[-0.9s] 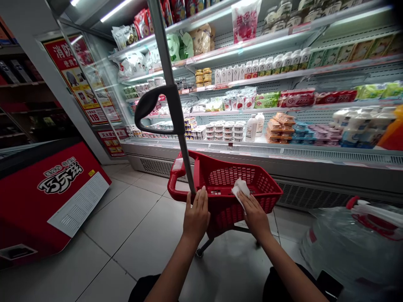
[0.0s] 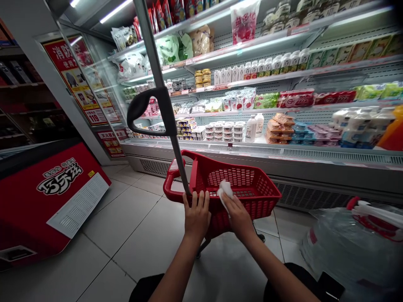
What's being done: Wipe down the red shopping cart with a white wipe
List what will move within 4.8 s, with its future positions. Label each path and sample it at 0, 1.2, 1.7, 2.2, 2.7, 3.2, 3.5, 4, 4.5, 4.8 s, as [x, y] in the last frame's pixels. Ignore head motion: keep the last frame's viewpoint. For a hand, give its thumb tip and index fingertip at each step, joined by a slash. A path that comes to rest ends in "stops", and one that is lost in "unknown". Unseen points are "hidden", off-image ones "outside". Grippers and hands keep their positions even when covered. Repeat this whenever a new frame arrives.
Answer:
red shopping cart: [222, 191] [217, 190] [208, 189] [201, 188] [197, 189] [198, 187] [197, 189] [195, 197] [205, 193] [208, 192]
white wipe: [225, 190] [255, 193] [234, 199] [228, 212] [232, 195] [220, 205] [227, 201] [197, 227] [200, 216] [219, 192]
left hand: [206, 208]/[209, 192] [206, 210]/[215, 192] [217, 220]/[224, 200] [203, 206]/[197, 191] [226, 225]/[215, 206] [215, 231]/[217, 209] [212, 232]/[216, 212] [190, 230]/[182, 212] [202, 230]/[193, 212] [201, 230]/[191, 211]
right hand: [235, 213]/[222, 194] [268, 215]/[253, 196] [249, 221]/[231, 203] [241, 229]/[223, 215] [247, 211]/[232, 201] [236, 222]/[220, 213] [241, 212]/[229, 208] [213, 239]/[198, 235] [213, 232]/[198, 226] [231, 206]/[217, 199]

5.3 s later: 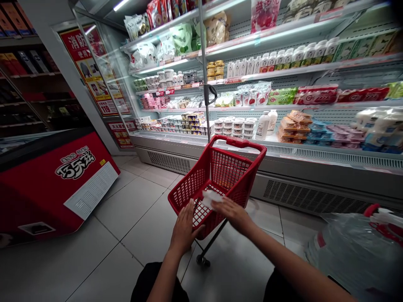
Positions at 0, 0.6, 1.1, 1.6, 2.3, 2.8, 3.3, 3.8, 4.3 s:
white wipe: [211, 199] [223, 186] [218, 191] [247, 175] [251, 169] [241, 176] [237, 177] [217, 189] [240, 169]
left hand: [203, 223]/[194, 202] [211, 221]/[207, 202] [213, 217]/[210, 198] [208, 217]/[207, 199] [234, 207]/[232, 188] [235, 209]/[232, 190] [233, 208]/[229, 189] [200, 217]/[199, 203] [200, 219]/[203, 203]
right hand: [226, 210]/[212, 205] [235, 198]/[222, 191] [230, 208]/[218, 198] [262, 192]/[247, 181] [267, 186]/[251, 175] [258, 191]/[243, 182] [249, 194]/[235, 185] [229, 205]/[215, 196] [249, 186]/[237, 176]

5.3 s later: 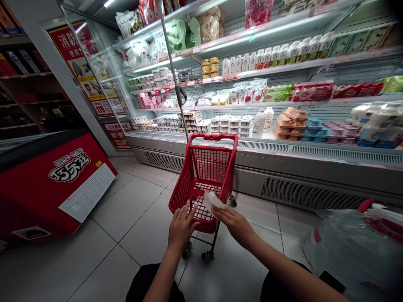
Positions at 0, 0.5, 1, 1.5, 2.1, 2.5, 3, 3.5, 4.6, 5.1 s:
red shopping cart: [205, 185] [205, 181] [208, 180] [212, 178] [219, 182] [222, 185] [227, 188] stops
white wipe: [212, 201] [227, 196] [223, 202] [235, 201] [267, 200] [236, 189] [246, 187] [230, 185] [221, 183] [214, 182]
left hand: [198, 222]/[198, 205] [194, 218]/[200, 204] [216, 221]/[217, 203] [219, 212]/[223, 191] [213, 205]/[218, 185] [218, 209]/[224, 187] [203, 200]/[210, 183] [197, 199]/[203, 180] [197, 200]/[202, 181] [203, 202]/[210, 185]
right hand: [227, 219]/[211, 211] [243, 211]/[227, 201] [235, 223]/[220, 209] [248, 227]/[236, 207] [271, 225]/[265, 205] [243, 212]/[235, 195] [251, 209]/[244, 191] [239, 208]/[230, 188] [227, 200]/[216, 187] [220, 203]/[210, 186]

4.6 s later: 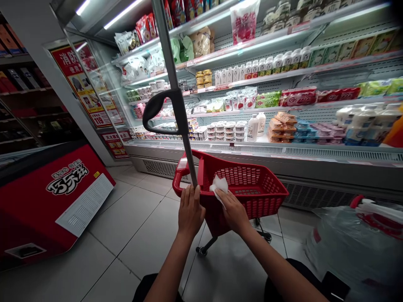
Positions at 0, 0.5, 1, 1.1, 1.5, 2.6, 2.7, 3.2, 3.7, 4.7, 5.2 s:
red shopping cart: [229, 193] [227, 191] [226, 190] [225, 189] [221, 188] [217, 186] [217, 186] [209, 189] [206, 188] [195, 194] [197, 196]
white wipe: [219, 186] [212, 186] [248, 190] [233, 189] [241, 191] [253, 202] [250, 203] [254, 192] [223, 215] [206, 223] [207, 202]
left hand: [197, 205]/[200, 186] [203, 206]/[209, 189] [204, 205]/[208, 186] [209, 207]/[215, 188] [204, 207]/[212, 188] [231, 210]/[228, 194] [230, 211]/[230, 195] [213, 214]/[216, 200] [214, 206]/[201, 193] [201, 220]/[194, 204] [206, 229]/[192, 208]
right hand: [226, 203]/[215, 190] [219, 207]/[209, 190] [254, 209]/[245, 192] [240, 209]/[229, 190] [250, 212]/[238, 195] [262, 226]/[249, 206] [260, 229]/[245, 208] [264, 203]/[253, 201] [241, 236]/[221, 225] [221, 239]/[204, 236] [219, 216]/[206, 209]

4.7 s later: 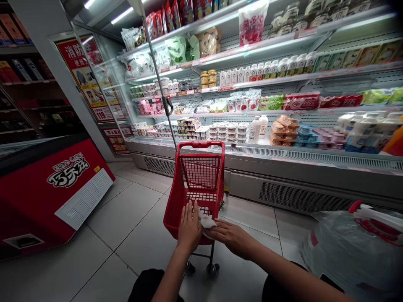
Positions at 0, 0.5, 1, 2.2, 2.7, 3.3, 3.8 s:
white wipe: [207, 221] [208, 200] [219, 180] [222, 184] [229, 177] [231, 176] [231, 174]
left hand: [201, 218]/[195, 201] [206, 226]/[192, 206] [207, 232]/[212, 215] [212, 220]/[211, 202] [205, 221]/[208, 202] stops
right hand: [221, 237]/[204, 233] [219, 215]/[206, 207] [230, 191]/[218, 187] [236, 196]/[222, 189] [244, 192]/[230, 184] [247, 189]/[232, 182] [244, 189]/[231, 181]

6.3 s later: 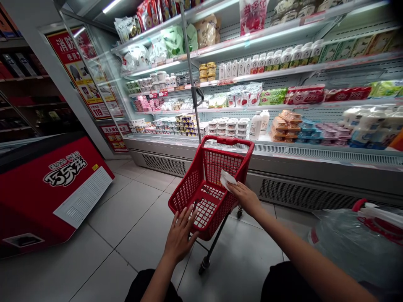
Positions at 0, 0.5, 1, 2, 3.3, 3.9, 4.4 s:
red shopping cart: [210, 186] [215, 186] [223, 188] [219, 189] [209, 193] stops
white wipe: [227, 180] [215, 208] [243, 178] [256, 206] [234, 202] [225, 193] [238, 189]
left hand: [197, 231]/[199, 212] [209, 233]/[206, 213] [209, 224]/[206, 204] [223, 241]/[230, 223] [220, 224]/[216, 202] [215, 215]/[213, 194] [183, 201]/[165, 186]
right hand: [240, 193]/[226, 184] [233, 223]/[215, 215] [253, 194]/[241, 182] [265, 228]/[257, 212] [246, 227]/[233, 211] [233, 215]/[224, 199] [243, 209]/[236, 194]

